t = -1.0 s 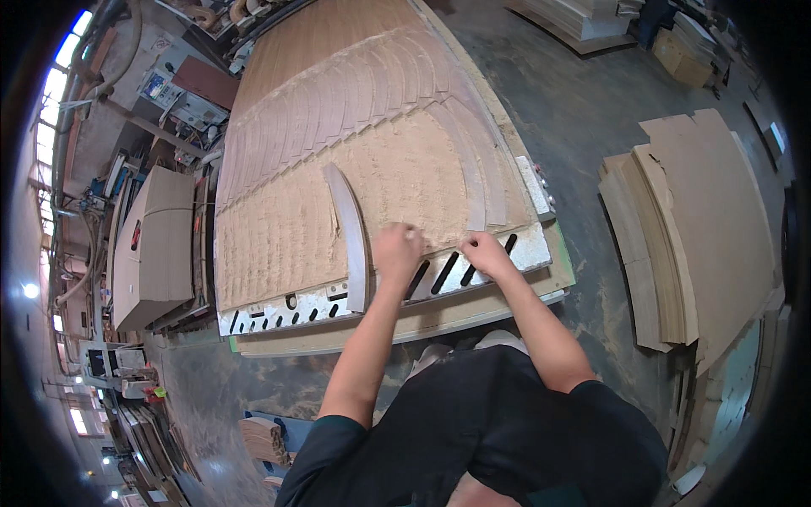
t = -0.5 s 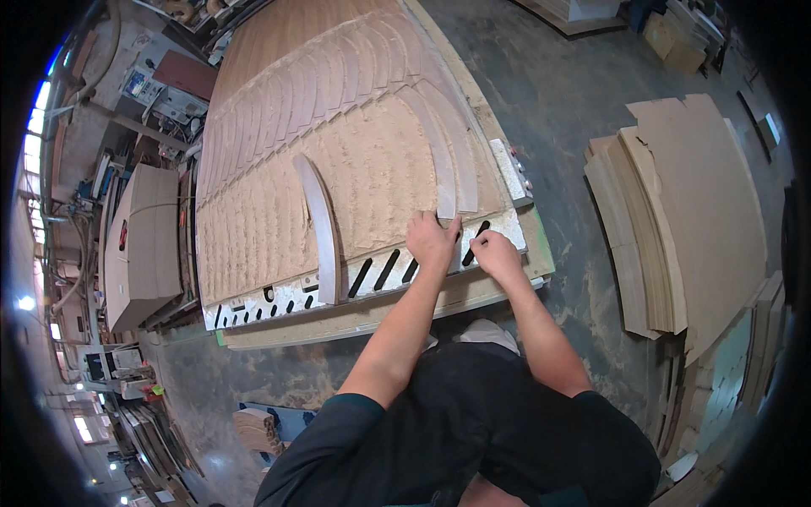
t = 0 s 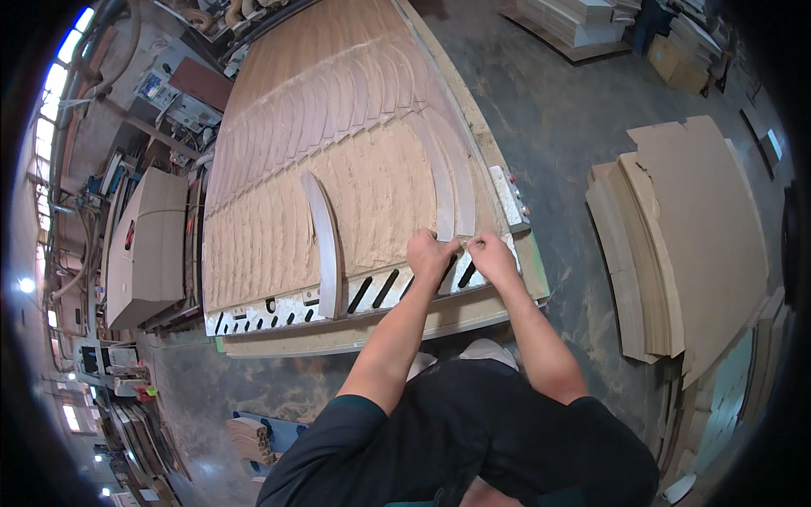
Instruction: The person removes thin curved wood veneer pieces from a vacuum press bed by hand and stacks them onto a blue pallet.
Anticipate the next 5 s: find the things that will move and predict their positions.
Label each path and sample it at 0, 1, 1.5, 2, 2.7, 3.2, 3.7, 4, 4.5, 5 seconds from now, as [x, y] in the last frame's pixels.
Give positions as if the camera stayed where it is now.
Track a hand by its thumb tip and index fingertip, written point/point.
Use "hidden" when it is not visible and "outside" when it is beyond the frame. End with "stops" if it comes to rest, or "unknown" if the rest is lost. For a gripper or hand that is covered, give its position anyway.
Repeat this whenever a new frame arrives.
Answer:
stack of curved wood strips: [327, 243] [327, 243] [327, 243] [327, 243] [325, 233] [336, 229] stops
curved wood strip: [441, 175] [436, 170] [423, 177] [429, 181] [352, 225] hidden hidden hidden hidden hidden
left hand: [455, 241]/[434, 243] [449, 237]/[427, 239] [418, 263]/[414, 263] [347, 279]/[345, 271] [348, 239]/[323, 225] [361, 237]/[331, 216] stops
right hand: [471, 243]/[475, 245] [441, 203]/[440, 207] [427, 213]/[429, 216] [434, 214]/[435, 218] [362, 259]/[361, 250] [384, 255]/[391, 249] [475, 224]/[493, 218] [467, 222]/[490, 213] [486, 222]/[501, 203] [495, 210]/[507, 200]

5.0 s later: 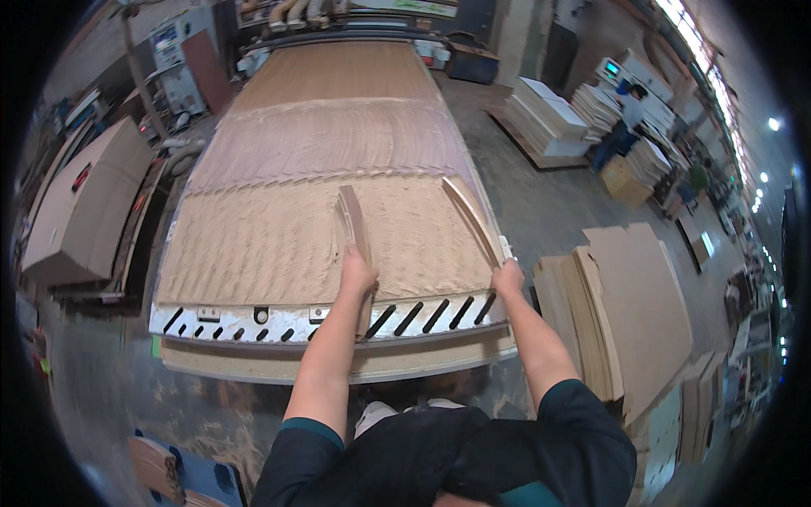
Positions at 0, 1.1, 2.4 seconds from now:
curved wood strip: [479, 223] [378, 244] [373, 250]
left hand: [374, 270]/[350, 239] [365, 248]/[355, 239] [371, 293]/[366, 295]
right hand: [496, 271]/[505, 265] [379, 286]/[382, 273] [368, 267]/[357, 278]

